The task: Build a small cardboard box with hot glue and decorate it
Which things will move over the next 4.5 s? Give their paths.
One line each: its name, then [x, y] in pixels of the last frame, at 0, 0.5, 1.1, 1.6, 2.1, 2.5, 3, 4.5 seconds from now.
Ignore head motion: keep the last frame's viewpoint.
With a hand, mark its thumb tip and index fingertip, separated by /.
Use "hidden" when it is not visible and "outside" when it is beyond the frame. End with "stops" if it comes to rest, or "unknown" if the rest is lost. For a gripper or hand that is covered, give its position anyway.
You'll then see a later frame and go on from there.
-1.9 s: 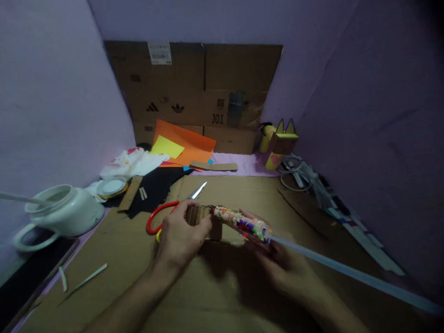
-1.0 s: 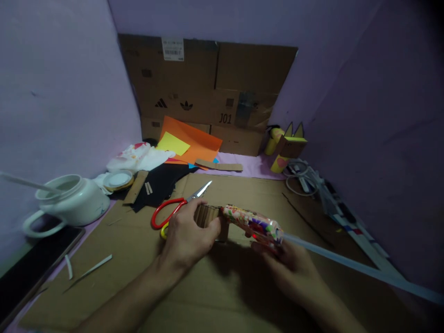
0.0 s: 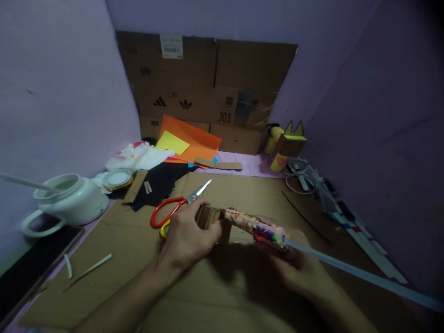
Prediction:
small corrugated cardboard box: [214, 224] [213, 222] [212, 218] [225, 220] [231, 222] [229, 215] [228, 216] [242, 241]
colorful patterned hot glue gun: [257, 228] [255, 226] [261, 219] [252, 197] stops
left hand: [217, 220]/[211, 206] [218, 216]/[209, 203] [216, 213]/[205, 202] [228, 222]/[216, 202] [229, 230]/[226, 206] [219, 224]/[225, 214] [218, 228]/[227, 217] [235, 264]/[235, 222]
right hand: [259, 244]/[245, 220] [258, 243]/[245, 221] [262, 238]/[253, 234] [255, 205]/[253, 204] [246, 230]/[240, 216] [242, 227]/[234, 220] [242, 230]/[234, 221] [241, 261]/[239, 223]

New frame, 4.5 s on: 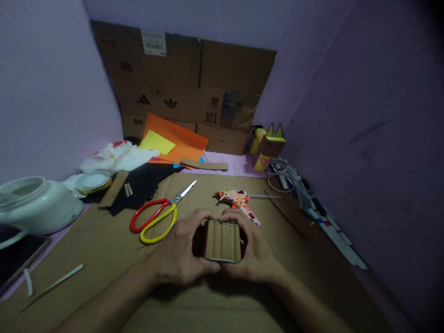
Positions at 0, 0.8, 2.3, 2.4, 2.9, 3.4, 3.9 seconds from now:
small corrugated cardboard box: [223, 241] [223, 246] [213, 218] [213, 217] [212, 218] [212, 219] [222, 212]
left hand: [215, 264]/[216, 222] [216, 272]/[217, 230] [203, 230]/[207, 198] [199, 226]/[209, 197] [191, 218]/[212, 196] [190, 218]/[212, 197] [213, 219]/[210, 202]
right hand: [222, 261]/[220, 224] [222, 267]/[219, 229] [230, 247]/[223, 201] [230, 245]/[225, 205] [229, 238]/[224, 209] [228, 239]/[223, 210] [235, 220]/[233, 207]

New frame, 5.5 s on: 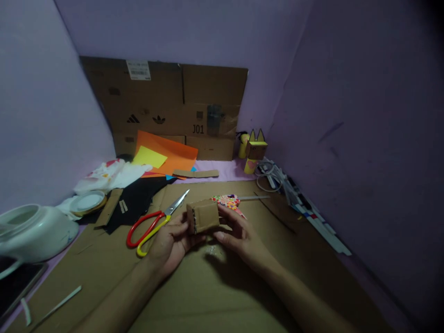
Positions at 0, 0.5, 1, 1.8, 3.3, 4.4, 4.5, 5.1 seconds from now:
small corrugated cardboard box: [203, 216] [206, 217] [205, 222] [212, 250] stops
left hand: [194, 223]/[199, 206] [196, 219]/[195, 209] [205, 236]/[199, 207] [205, 274]/[207, 233] [209, 274]/[208, 240] [207, 274]/[207, 241] [206, 274]/[207, 241] [209, 272]/[207, 236]
right hand: [215, 235]/[212, 206] [216, 232]/[223, 218] [224, 229]/[224, 216] [220, 278]/[211, 233] [223, 277]/[213, 236] [224, 276]/[212, 237] [224, 275]/[213, 237] [219, 280]/[210, 233]

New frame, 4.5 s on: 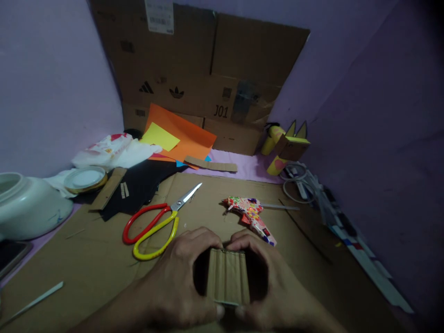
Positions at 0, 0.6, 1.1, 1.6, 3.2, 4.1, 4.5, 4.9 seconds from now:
small corrugated cardboard box: [228, 277] [231, 277] [236, 282] [238, 284] [266, 257] [254, 268] [250, 278] [244, 285]
red and yellow scissors: [173, 209] [173, 209] [173, 209] [173, 209] [184, 228] [167, 214] stops
long thin pale stick: [33, 302] [33, 302] [33, 302] [33, 302] [33, 302] [135, 264] [177, 248] [209, 255]
left hand: [218, 306]/[222, 259] [222, 306]/[223, 253] [231, 324]/[227, 259] outside/[236, 245] [170, 237]/[183, 228] unknown
right hand: [240, 310]/[230, 255] [239, 330]/[229, 252] [231, 318]/[231, 259] [234, 308]/[233, 259] [259, 283]/[257, 231] [252, 294]/[249, 243] [250, 315]/[243, 253] [242, 317]/[240, 266]

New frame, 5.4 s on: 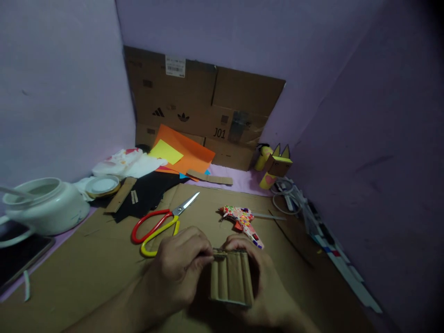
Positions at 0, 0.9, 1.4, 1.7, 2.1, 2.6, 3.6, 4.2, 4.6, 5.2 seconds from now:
small corrugated cardboard box: [231, 277] [234, 272] [235, 270] [232, 272] [230, 273] [230, 274] [225, 283] [226, 280] [221, 286] [220, 286]
long thin pale stick: [212, 255] [194, 247] [197, 257] [204, 242] [201, 236] [203, 253] [198, 260] [196, 259] [201, 262] [196, 262]
left hand: [206, 251]/[211, 265] [197, 242]/[194, 254] [191, 257]/[192, 263] [202, 243]/[207, 253] [195, 234]/[198, 244] [210, 253]/[204, 257] [202, 255]/[207, 267] [206, 254]/[208, 267] [210, 258]/[214, 270] [207, 257]/[208, 270]
right hand: [228, 301]/[228, 260] [231, 294]/[231, 256] [230, 292]/[230, 252] [229, 295]/[228, 253] [228, 293]/[226, 253] [228, 297]/[227, 257] [226, 306]/[221, 261] [225, 305]/[222, 262] [220, 311]/[215, 269] [220, 309]/[217, 267]

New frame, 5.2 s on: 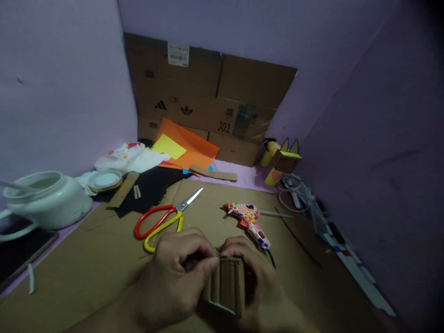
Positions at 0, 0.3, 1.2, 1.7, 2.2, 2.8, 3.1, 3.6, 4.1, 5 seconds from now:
small corrugated cardboard box: [225, 285] [226, 287] [227, 278] [230, 274] [239, 268] [232, 272] [235, 276] [239, 253] [235, 251] [233, 265]
long thin pale stick: [202, 262] [206, 263] [198, 245] hidden hidden hidden hidden hidden hidden hidden
left hand: [213, 256]/[214, 269] [213, 256]/[216, 270] [202, 241]/[204, 254] unknown
right hand: [226, 308]/[222, 265] [227, 306]/[220, 266] [229, 301]/[226, 259] [231, 300]/[229, 257] [234, 300]/[234, 249] [230, 302]/[228, 252] [231, 308]/[229, 255] [229, 283]/[235, 233] [226, 281]/[231, 232] [225, 299]/[229, 244]

